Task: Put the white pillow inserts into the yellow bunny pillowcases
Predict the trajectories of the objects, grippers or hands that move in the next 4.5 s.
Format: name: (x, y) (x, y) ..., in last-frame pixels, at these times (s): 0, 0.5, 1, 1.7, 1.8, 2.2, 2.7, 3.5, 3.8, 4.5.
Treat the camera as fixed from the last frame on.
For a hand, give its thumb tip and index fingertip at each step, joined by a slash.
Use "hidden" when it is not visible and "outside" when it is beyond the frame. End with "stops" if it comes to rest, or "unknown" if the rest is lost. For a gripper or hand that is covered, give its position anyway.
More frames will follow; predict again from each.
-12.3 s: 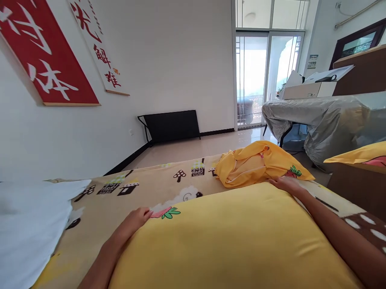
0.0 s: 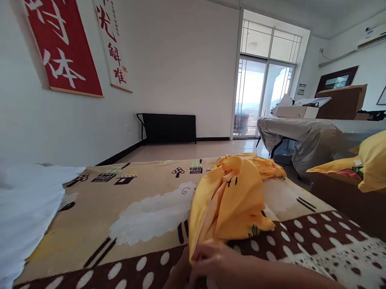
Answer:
empty yellow carrot-print pillowcase: (228, 205) (213, 239) (207, 245) (213, 251) (214, 250) (220, 247) (223, 258) (219, 258) (215, 248) (222, 248)
right hand: (199, 278)/(195, 271) (219, 280)/(214, 285) (231, 222)/(228, 214) (232, 230)/(233, 234) (233, 228)/(233, 235) (237, 201)/(232, 199) (237, 220)/(235, 214) (243, 214)/(244, 222) (244, 190)/(241, 194) (228, 251)/(216, 257)

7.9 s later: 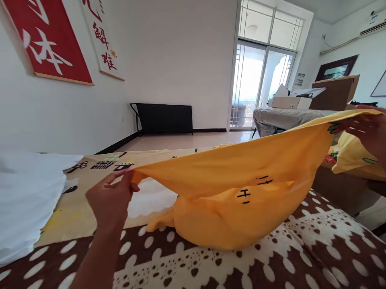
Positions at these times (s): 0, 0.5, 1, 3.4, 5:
empty yellow carrot-print pillowcase: (241, 189) (207, 150) (203, 204) (220, 228) (218, 228)
right hand: (360, 114)/(340, 115) outside (308, 140)/(316, 133) (279, 218)/(275, 203) outside

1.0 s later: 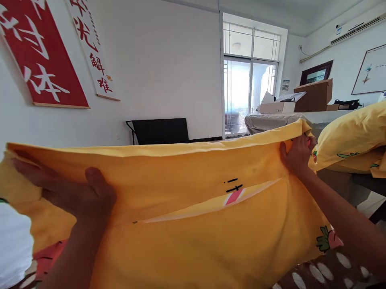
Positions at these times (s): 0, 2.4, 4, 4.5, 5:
empty yellow carrot-print pillowcase: (193, 213) (211, 235) (210, 236) (206, 233) (203, 230)
right hand: (282, 143)/(289, 136) (266, 219)/(263, 205) outside (193, 286)/(182, 258) (237, 255)/(229, 237)

